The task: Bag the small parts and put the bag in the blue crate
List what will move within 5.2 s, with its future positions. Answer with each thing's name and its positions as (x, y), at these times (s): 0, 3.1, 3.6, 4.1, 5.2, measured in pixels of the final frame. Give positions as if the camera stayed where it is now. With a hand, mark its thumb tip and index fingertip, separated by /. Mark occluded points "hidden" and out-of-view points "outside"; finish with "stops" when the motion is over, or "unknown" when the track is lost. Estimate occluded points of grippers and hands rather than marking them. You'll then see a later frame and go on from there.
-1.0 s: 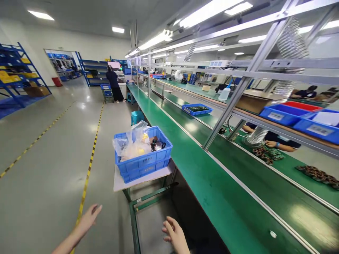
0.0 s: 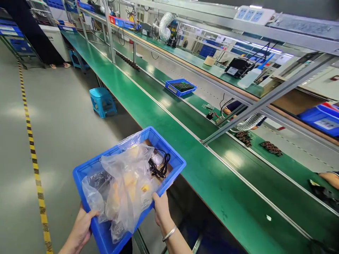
large blue plastic crate: (129, 187) (144, 179) (125, 189) outside hidden
small clear zip bag: hidden (67, 180) (58, 182) outside hidden
large translucent bag of yellow parts: (126, 187) (130, 184) (117, 190) outside hidden
left hand: (100, 210)/(94, 196) (73, 189)/(72, 179) (78, 189)/(67, 180) outside unknown

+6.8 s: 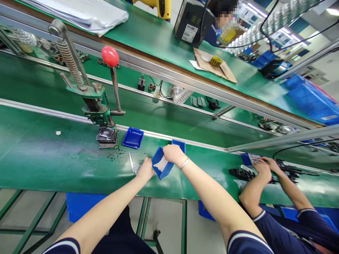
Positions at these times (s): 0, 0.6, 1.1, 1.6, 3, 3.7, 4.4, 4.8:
small blue parts tray: (162, 164) (166, 162) (168, 164) hidden hidden hidden hidden outside
small clear zip bag: (138, 168) (148, 165) (153, 159) (156, 157) hidden hidden hidden hidden
left hand: (152, 170)/(153, 163) (159, 168)/(157, 161) (163, 163)/(162, 156) (159, 160)/(158, 152) unknown
right hand: (166, 153)/(165, 154) (163, 148)/(163, 149) (161, 147)/(161, 150) unknown

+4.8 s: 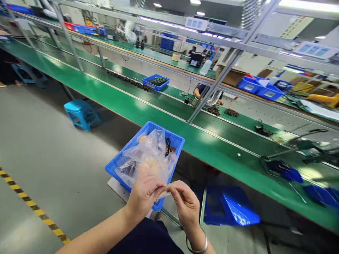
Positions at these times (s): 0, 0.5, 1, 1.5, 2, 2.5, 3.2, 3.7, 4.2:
small clear zip bag: (163, 193) (174, 190) (182, 172) (178, 171) (178, 170) (179, 184) (206, 168) (152, 145) (135, 152)
large translucent bag of yellow parts: (147, 159) (147, 159) (147, 159) (147, 159) (147, 159) (147, 159) (150, 167) (148, 166) (142, 167)
left hand: (167, 187)/(166, 188) (177, 182)/(178, 183) (180, 167)/(184, 165) (178, 164)/(177, 163) (178, 164)/(177, 164) (177, 178)/(181, 178) (155, 148)/(156, 148) (127, 153)/(130, 156) (109, 153)/(115, 153)
right hand: (171, 190)/(169, 190) (181, 185)/(179, 185) (189, 169)/(187, 173) (182, 166)/(181, 166) (182, 166)/(180, 166) (183, 180)/(182, 182) (220, 160)/(219, 161) (164, 131)/(164, 135) (136, 146)/(138, 147)

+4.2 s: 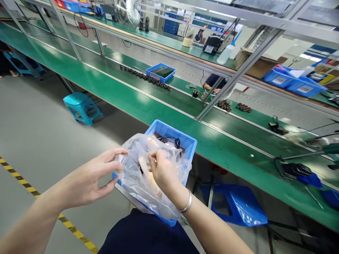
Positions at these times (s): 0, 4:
large blue plastic crate: (157, 169) (171, 173)
large translucent bag of yellow parts: (151, 176) (160, 176)
left hand: (114, 176)/(122, 176) (148, 195)/(136, 188)
right hand: (148, 160)/(149, 160) (180, 173)/(183, 170)

